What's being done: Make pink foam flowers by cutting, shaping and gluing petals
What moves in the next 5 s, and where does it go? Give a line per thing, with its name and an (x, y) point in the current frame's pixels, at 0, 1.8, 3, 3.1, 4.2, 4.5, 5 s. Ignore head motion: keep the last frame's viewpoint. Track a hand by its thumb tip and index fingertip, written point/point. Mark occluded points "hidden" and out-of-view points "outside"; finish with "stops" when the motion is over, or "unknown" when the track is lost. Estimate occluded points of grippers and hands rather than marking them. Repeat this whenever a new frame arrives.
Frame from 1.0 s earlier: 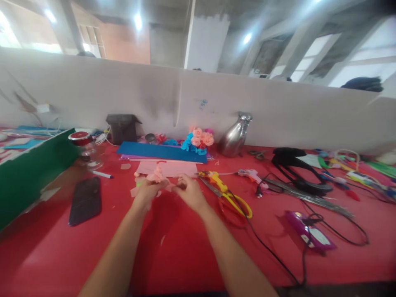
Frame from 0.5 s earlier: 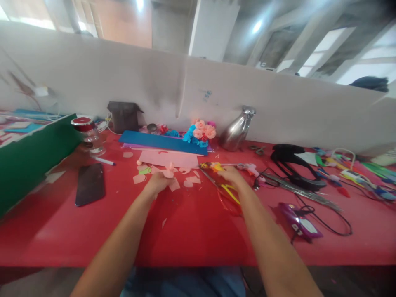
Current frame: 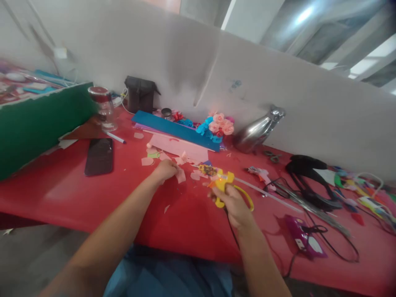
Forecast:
pink foam flower: (181, 161) (183, 166) (185, 159) (187, 160) (190, 157) (182, 151) (187, 155)
yellow hot glue gun: (221, 181) (203, 177) (233, 167) stops
left hand: (179, 173)/(180, 172) (178, 173)/(176, 173) (194, 170)/(189, 163) (194, 170)/(190, 164) (193, 162)/(194, 158) (191, 157)/(190, 161) (195, 160)/(193, 164)
right hand: (214, 186)/(212, 183) (198, 183)/(198, 176) (191, 172)/(189, 174) (191, 172)/(193, 177) (211, 155)/(207, 158) (212, 154)/(206, 159) (210, 155)/(202, 158)

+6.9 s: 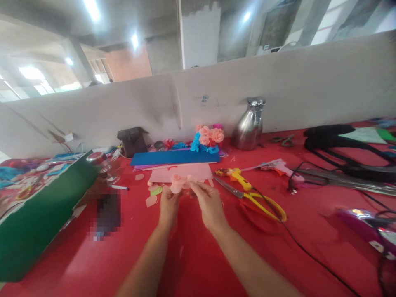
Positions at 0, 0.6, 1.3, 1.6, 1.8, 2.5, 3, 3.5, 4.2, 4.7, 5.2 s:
pink foam flower: (178, 182) (179, 183) (182, 184) (183, 185) (182, 184) (175, 179) (178, 178) (179, 179) (183, 178) (185, 179) (179, 177)
left hand: (187, 187)/(189, 185) (185, 190)/(187, 188) (184, 190)/(187, 186) (185, 191)/(189, 187) (185, 191)/(188, 187) (183, 185)/(184, 189) (185, 186)/(184, 190) (187, 189)/(185, 192) (187, 187)/(185, 192) (192, 188)/(193, 192) (185, 187)/(183, 190)

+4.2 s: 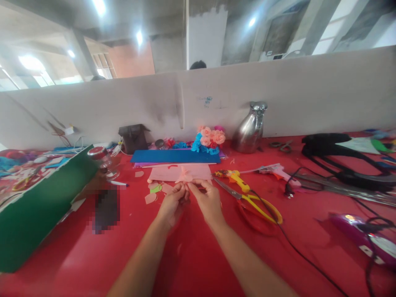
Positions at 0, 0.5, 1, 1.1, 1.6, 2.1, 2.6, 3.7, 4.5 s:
pink foam flower: (184, 177) (187, 178) (180, 176) (178, 176) (176, 176) (182, 180) (182, 181) (185, 184) (185, 187)
left hand: (188, 186)/(185, 191) (192, 187)/(194, 191) (186, 186)/(183, 188) (184, 184)/(182, 187) (181, 180)/(184, 191) (185, 186)/(184, 190) (186, 188)/(185, 189) (186, 189)/(186, 194) (185, 189)/(188, 185)

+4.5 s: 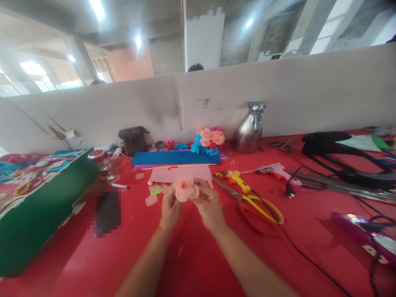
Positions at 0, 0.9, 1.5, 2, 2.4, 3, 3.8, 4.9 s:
pink foam flower: (184, 188) (173, 176) (177, 177) (178, 179) (182, 181) (182, 183) (181, 182) (179, 178)
left hand: (185, 191)/(188, 187) (178, 181)/(180, 186) (180, 183)/(180, 187) (182, 185)/(182, 185) (189, 188)/(189, 186) (183, 186)/(186, 187) (180, 187)/(185, 182) (182, 185)/(182, 186)
right hand: (186, 191)/(183, 186) (193, 186)/(190, 183) (186, 187)/(181, 184) (187, 188)/(181, 182) (186, 189)/(181, 184) (191, 186)/(190, 188) (201, 180)/(198, 185) (192, 186)/(188, 182)

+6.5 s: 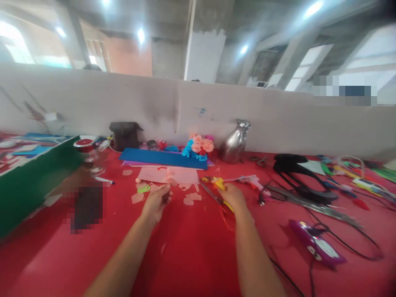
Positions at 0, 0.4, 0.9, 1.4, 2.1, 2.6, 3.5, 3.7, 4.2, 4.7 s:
yellow hot glue gun: (225, 174) (227, 170) (202, 182) (195, 185) (191, 186) (191, 187) (191, 186) (192, 187) (201, 182) (206, 182)

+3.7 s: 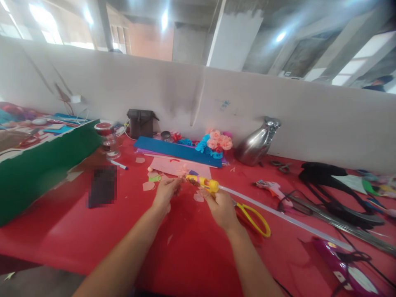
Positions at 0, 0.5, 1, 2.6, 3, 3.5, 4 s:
yellow hot glue gun: (207, 185) (217, 182) (224, 182) hidden (227, 180) (244, 184) hidden
right hand: (202, 189)/(200, 191) (213, 185)/(212, 192) (222, 184)/(222, 192) unknown

